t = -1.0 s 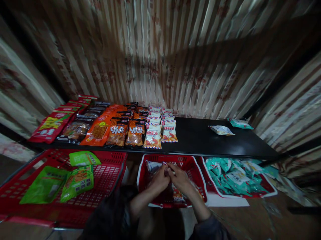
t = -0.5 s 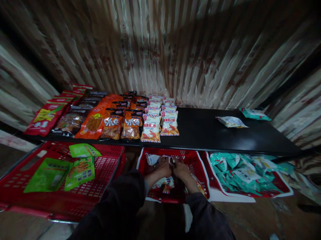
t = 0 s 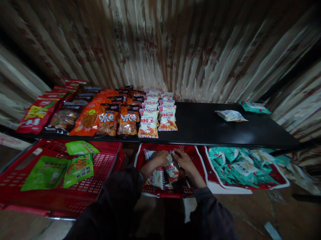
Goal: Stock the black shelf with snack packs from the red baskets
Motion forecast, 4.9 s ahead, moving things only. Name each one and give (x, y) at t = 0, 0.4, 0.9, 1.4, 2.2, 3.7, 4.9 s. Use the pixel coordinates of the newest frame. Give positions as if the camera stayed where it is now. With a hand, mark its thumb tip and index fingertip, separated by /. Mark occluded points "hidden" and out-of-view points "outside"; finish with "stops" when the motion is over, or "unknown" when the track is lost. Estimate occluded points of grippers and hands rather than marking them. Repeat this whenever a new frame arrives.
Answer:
white shrimp snack pack with striped edges: (172, 169) (177, 166) (184, 143) (186, 143) (169, 127) (170, 118) (166, 123)
left hand: (167, 159)/(169, 158) (173, 150)/(174, 151) (177, 127)/(177, 134) (182, 127)/(181, 133) (161, 113)/(159, 123) (166, 113)/(164, 117) (159, 111)/(156, 109)

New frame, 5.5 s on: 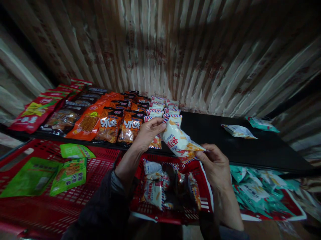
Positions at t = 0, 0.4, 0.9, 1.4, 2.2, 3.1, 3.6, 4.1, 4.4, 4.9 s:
white shrimp snack pack with striped edges: (180, 141) (182, 141) (183, 139) (176, 136) (167, 137) (176, 136) (177, 136) (183, 146) (183, 147) (179, 140)
left hand: (169, 126)/(166, 122) (168, 124)/(164, 124) (168, 124)/(166, 123) (160, 116)/(162, 117) (159, 118)/(158, 121) (177, 142)/(176, 127) (177, 141)/(177, 127) (181, 152)/(185, 137) (182, 154)/(186, 139) (180, 144)/(180, 132)
right hand: (195, 152)/(199, 151) (200, 153)/(205, 153) (202, 158)/(202, 158) (178, 157)/(170, 157) (178, 154)/(177, 147) (178, 148)/(182, 140) (181, 147)/(183, 139) (194, 143)/(193, 138) (194, 143)/(193, 139) (186, 147)/(188, 140)

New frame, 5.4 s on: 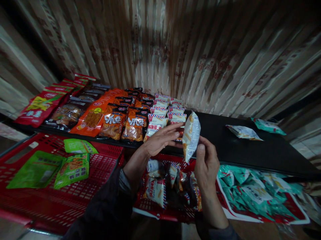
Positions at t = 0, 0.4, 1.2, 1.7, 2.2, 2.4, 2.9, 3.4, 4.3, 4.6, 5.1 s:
white shrimp snack pack with striped edges: (191, 137) (197, 137) (189, 140) (186, 141) (201, 134) (195, 133) (180, 132) stops
left hand: (182, 135)/(187, 125) (186, 139)/(192, 132) (186, 135)/(185, 133) (185, 137)/(182, 137) (171, 139)/(175, 131) (162, 136)/(167, 132) (169, 142)/(175, 136) (173, 143)/(176, 138) (176, 151)/(175, 137) (178, 152)/(176, 135) (178, 150)/(175, 134)
right hand: (201, 146)/(197, 138) (193, 147)/(196, 136) (195, 144)/(191, 138) (191, 147)/(191, 137) (200, 140)/(204, 133) (194, 139)/(199, 132) (180, 139)/(184, 133) (181, 137)/(184, 132) (180, 137)/(186, 131) stops

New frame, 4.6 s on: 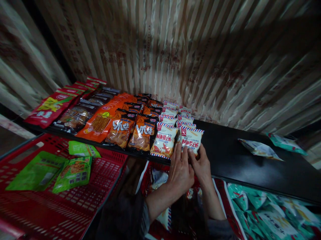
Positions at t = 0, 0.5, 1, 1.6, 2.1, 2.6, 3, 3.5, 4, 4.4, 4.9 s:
left hand: (188, 167)/(186, 147) (188, 164)/(185, 145) (187, 163)/(184, 145) (189, 164)/(188, 147) (196, 176)/(195, 154) (195, 176)/(192, 151) (192, 173)/(191, 151) (192, 170)/(189, 151) (185, 169)/(187, 148) (187, 170)/(188, 149) (188, 172)/(187, 150)
right hand: (190, 149)/(195, 142) (190, 149)/(196, 141) (188, 148)/(200, 139) (188, 148)/(201, 139) (191, 150)/(202, 141) (190, 150)/(201, 140) (192, 149)/(197, 141) (191, 150)/(195, 144) (200, 149)/(198, 144) (197, 150)/(195, 146) (195, 149)/(198, 143)

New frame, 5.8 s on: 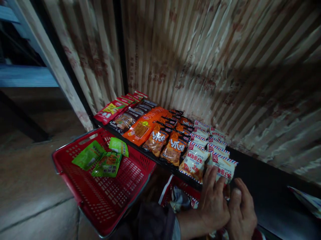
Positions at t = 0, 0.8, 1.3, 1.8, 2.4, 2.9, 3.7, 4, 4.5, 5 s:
left hand: (227, 196)/(226, 179) (161, 146)/(161, 131) (156, 137)/(154, 127) (138, 129)/(141, 123) (139, 135)/(142, 128) (139, 134)/(140, 128) (136, 134)/(141, 129) (138, 143)/(142, 135) (146, 141)/(148, 131) (147, 141)/(149, 133)
right hand: (238, 192)/(236, 179) (172, 148)/(175, 141) (162, 146)/(165, 138) (134, 133)/(138, 126) (141, 130)/(149, 129) (145, 130)/(152, 129) (139, 137)/(143, 128) (135, 143)/(138, 133) (151, 145)/(158, 136) (151, 145)/(161, 137)

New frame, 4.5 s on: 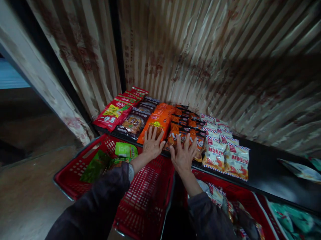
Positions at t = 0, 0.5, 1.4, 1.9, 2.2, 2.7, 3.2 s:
left hand: (163, 142)/(162, 132) (162, 141)/(162, 133) (172, 149)/(174, 138) (177, 147)/(178, 136) (178, 148)/(177, 135) (179, 148)/(178, 136) (160, 144)/(159, 135)
right hand: (173, 146)/(178, 136) (171, 146)/(179, 136) (187, 150)/(189, 141) (187, 149)/(190, 139) (186, 149)/(190, 140) (187, 149)/(189, 139) (166, 152)/(166, 139)

